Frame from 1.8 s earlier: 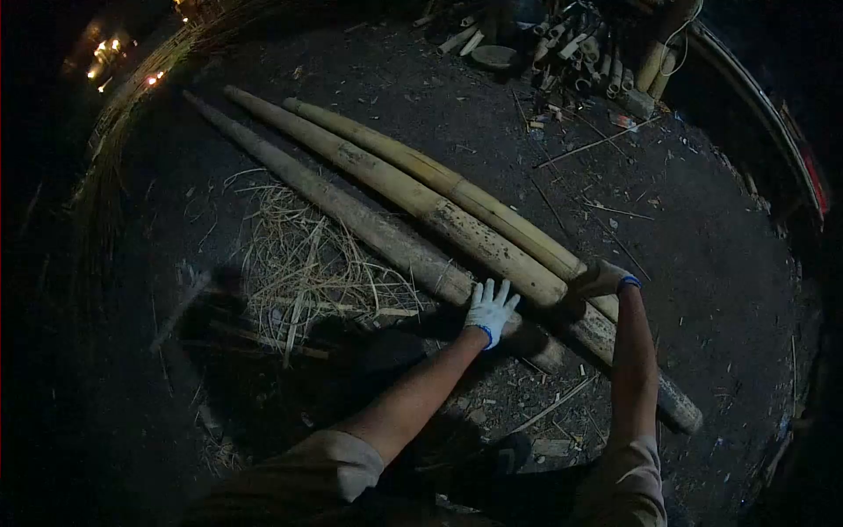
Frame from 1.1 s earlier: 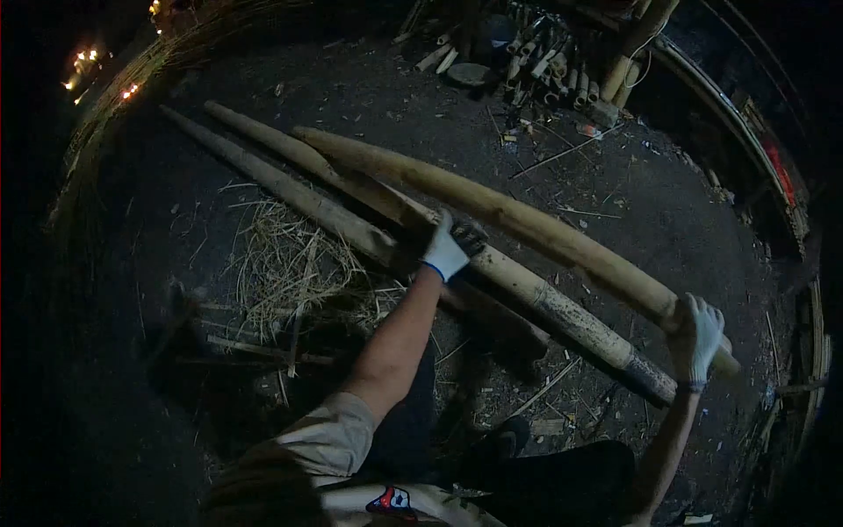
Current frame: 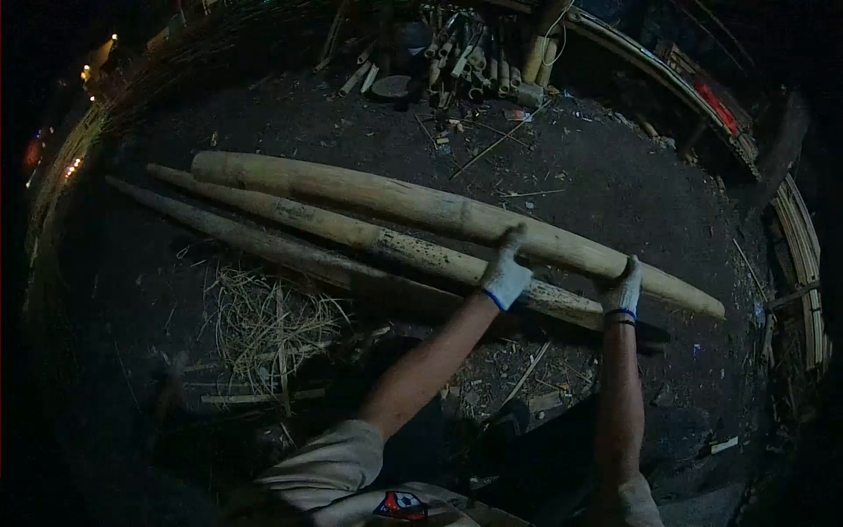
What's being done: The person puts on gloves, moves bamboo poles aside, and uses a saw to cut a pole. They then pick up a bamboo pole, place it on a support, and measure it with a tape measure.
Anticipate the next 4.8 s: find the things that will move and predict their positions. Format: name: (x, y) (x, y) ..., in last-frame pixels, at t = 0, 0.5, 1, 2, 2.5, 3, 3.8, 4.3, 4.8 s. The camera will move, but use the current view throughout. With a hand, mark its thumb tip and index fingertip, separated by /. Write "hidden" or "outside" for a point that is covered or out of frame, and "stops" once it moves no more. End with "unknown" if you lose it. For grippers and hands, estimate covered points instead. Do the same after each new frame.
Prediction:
smooth yellow bamboo pole: (464, 217) (513, 278) (490, 300) (469, 264) (483, 263) (562, 253) (690, 254) (671, 214) (675, 219)
black-speckled bamboo pole: (408, 250) (408, 250) (408, 250) (408, 250) (408, 250) (408, 250) (599, 279) (598, 272) (629, 298)
left hand: (520, 232)/(520, 223) (225, 271)/(246, 248) (213, 380)/(197, 370) (262, 418)/(252, 411) (295, 443)/(274, 427) (363, 423)/(351, 380) (620, 257)/(617, 234) (598, 170)/(598, 157) (610, 175)/(609, 167)
right hand: (634, 257)/(620, 254) (655, 271)/(641, 268) (604, 246)/(591, 246) (461, 264)/(462, 269) (455, 270)/(452, 279) (538, 251)/(530, 252) (619, 305)/(611, 312) (621, 309)/(617, 322) (624, 316)/(635, 347)

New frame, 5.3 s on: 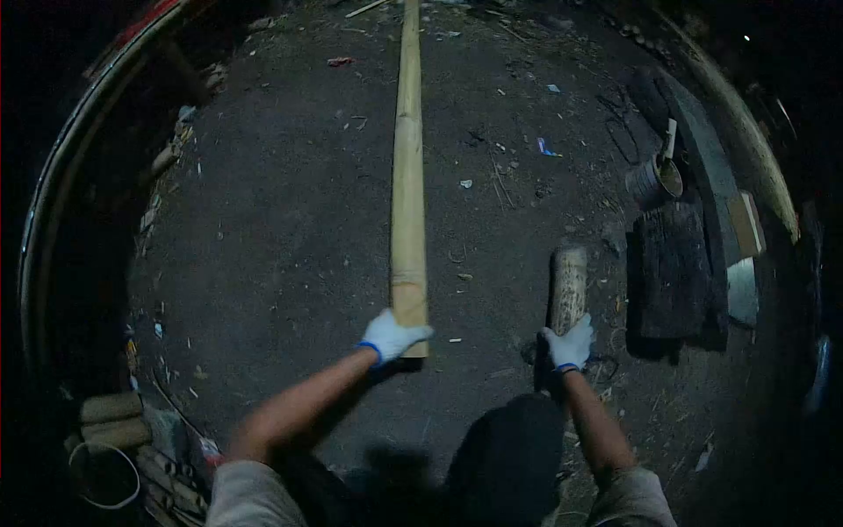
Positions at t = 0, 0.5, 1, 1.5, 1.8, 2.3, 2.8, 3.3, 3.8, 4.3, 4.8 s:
smooth yellow bamboo pole: (408, 152) (438, 167) (438, 158) (439, 188) (439, 186) (445, 193) (455, 189) (457, 195) (431, 189) (433, 205) (462, 178)
black-speckled bamboo pole: (564, 375) (556, 436) stops
left hand: (431, 332)/(407, 319) (466, 340)/(446, 331) (427, 333)/(423, 339) (441, 373)/(416, 359) (409, 368)/(405, 368) (439, 382)/(428, 365) (427, 375)/(406, 353) (431, 380)/(417, 361) (432, 383)/(414, 362) (430, 408)/(400, 383) (376, 391)/(350, 359)
right hand: (549, 331)/(592, 316) (432, 289)/(468, 280) (421, 292)/(454, 289) (416, 318)/(441, 318) (406, 316)/(445, 306) (418, 304)/(428, 301) (417, 310)/(435, 303) (416, 308)/(424, 302) (403, 314)/(434, 306) (406, 279)/(420, 278) (403, 260)/(420, 255)

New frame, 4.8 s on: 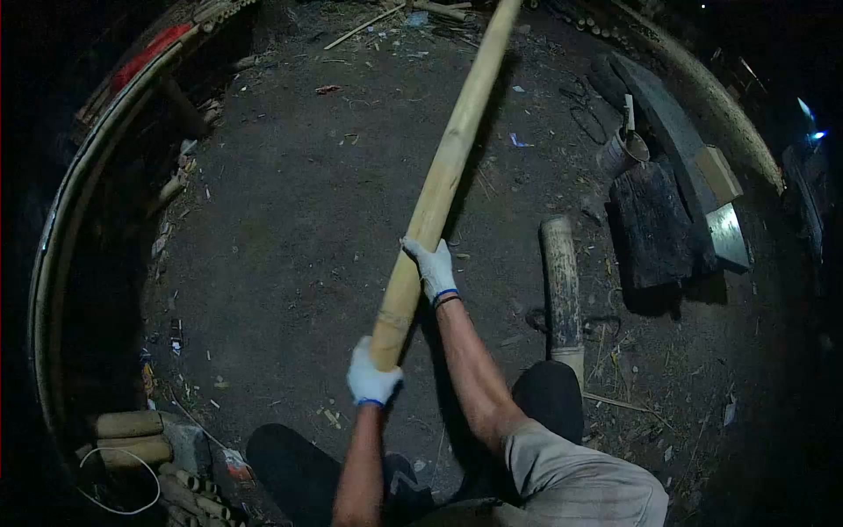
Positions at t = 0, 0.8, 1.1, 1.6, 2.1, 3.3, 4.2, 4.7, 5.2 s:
smooth yellow bamboo pole: (448, 165) (528, 299) (524, 292) (535, 297) (541, 310) (539, 303) (556, 299) (556, 308) (585, 324)
black-speckled bamboo pole: (568, 356) (568, 356) (568, 356) (568, 356) (568, 356) (558, 350) (554, 349) (526, 358) (549, 355)
left hand: (397, 366)/(369, 339) (312, 245)/(308, 237) (300, 232)/(287, 225) (290, 257)/(288, 245) (285, 269)/(289, 266) (305, 262)/(302, 260) (323, 237)/(317, 234) (329, 261)/(322, 256) (394, 309)/(373, 290)
right hand: (407, 238)/(421, 237) (521, 282)/(508, 282) (520, 280)/(503, 285) (508, 301)/(498, 311) (483, 315)/(476, 316) (554, 401)/(567, 397) (560, 426)/(559, 425) (546, 451)/(545, 450) (567, 321)/(576, 299)

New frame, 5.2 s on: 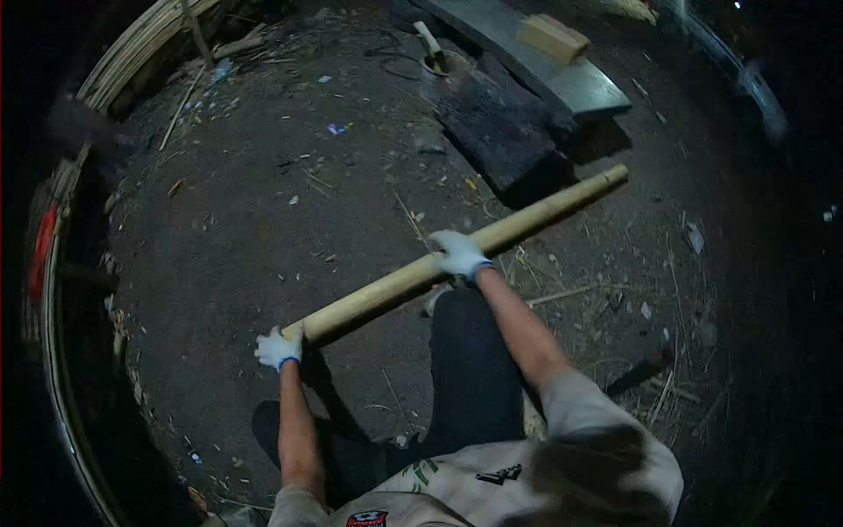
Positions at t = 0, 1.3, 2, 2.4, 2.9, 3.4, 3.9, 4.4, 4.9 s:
smooth yellow bamboo pole: (458, 253) (450, 247) (432, 253) (414, 268) (415, 271) (374, 297) (378, 294) (383, 292) (385, 291)
white bucket with tools: (445, 75) (447, 69) (413, 91) (367, 159) (386, 195) (386, 196) (393, 204) stops
left hand: (300, 333)/(280, 328) (409, 295)/(398, 275) (396, 287)/(396, 278) (399, 285)/(395, 275) (402, 295)/(392, 275) (333, 336)/(323, 317) (329, 341)/(318, 323) (332, 345)/(318, 322) (332, 348)/(318, 323)
right hand: (435, 261)/(436, 237) (415, 76)/(422, 69) (407, 75)/(410, 71) (372, 141)/(372, 135) (405, 210)/(404, 203) (398, 213)/(399, 205) (391, 227)/(395, 221) (363, 241)/(367, 231) (405, 197)/(399, 199)

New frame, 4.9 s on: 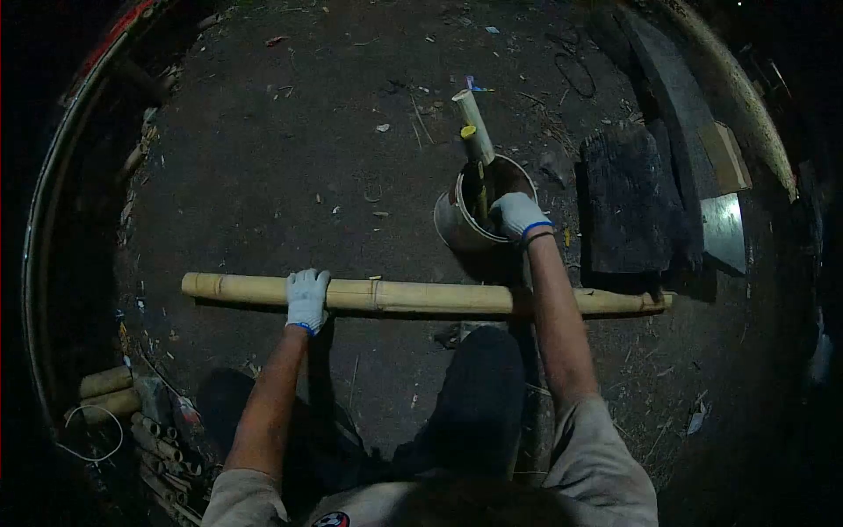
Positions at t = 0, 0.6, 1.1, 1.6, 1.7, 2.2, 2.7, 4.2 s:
smooth yellow bamboo pole: (415, 298) (400, 299) (385, 306) (339, 332) stops
orange and black tape measure: hidden hidden (460, 264) (325, 332) (309, 314) (294, 330) (298, 340) (372, 370)
left hand: (324, 307)/(326, 274) (323, 294)/(327, 276) (323, 293)/(325, 276) (308, 300)/(302, 284) (295, 318)/(297, 294) (276, 333)/(283, 321) (283, 331)/(290, 328) (188, 318)/(188, 315)
right hand: (502, 211)/(494, 207) (493, 215)/(493, 212) (482, 248)/(474, 242) (330, 333)/(349, 312) (312, 323)/(333, 298) (292, 349)/(290, 318) (305, 346)/(279, 320) (381, 361)/(388, 355)

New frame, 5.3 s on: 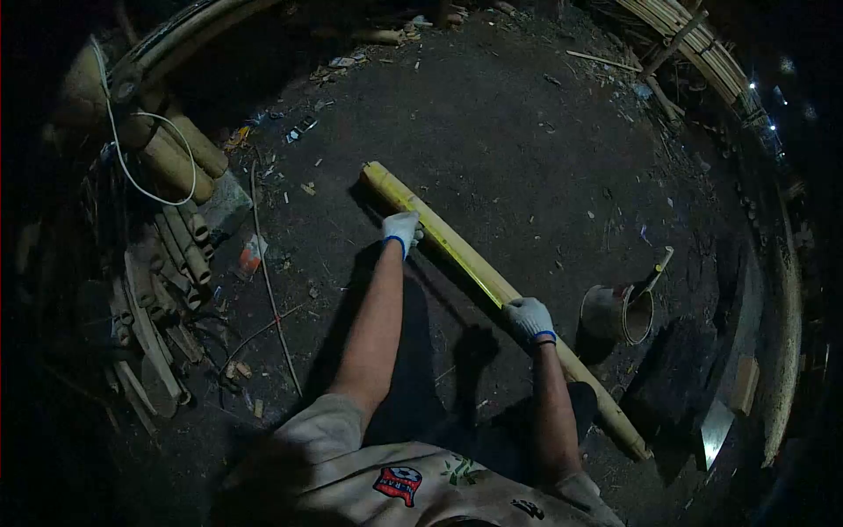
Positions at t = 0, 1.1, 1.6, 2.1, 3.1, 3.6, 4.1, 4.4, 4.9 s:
smooth yellow bamboo pole: (503, 292) (509, 300) (529, 318) (546, 328) (531, 324) (505, 297) (490, 281) (494, 286) (512, 303)
orange and black tape measure: (511, 312) (543, 339) (589, 380) (594, 388) (603, 391) (585, 360) (582, 352) (586, 363) (597, 369)
left hand: (417, 211)/(416, 216) (422, 216)/(424, 223) (431, 223)/(419, 227) (482, 267)/(481, 237) (501, 302)/(519, 293) (437, 243)/(464, 229) (407, 225)/(433, 207) stops
right hand: (509, 307)/(512, 309) (539, 334)/(540, 334) (582, 378)/(580, 380) (591, 384)/(591, 385) (592, 391)/(604, 380) (573, 367)/(581, 350) (572, 358)/(577, 344) (577, 365)/(582, 356) (588, 368)/(589, 368)

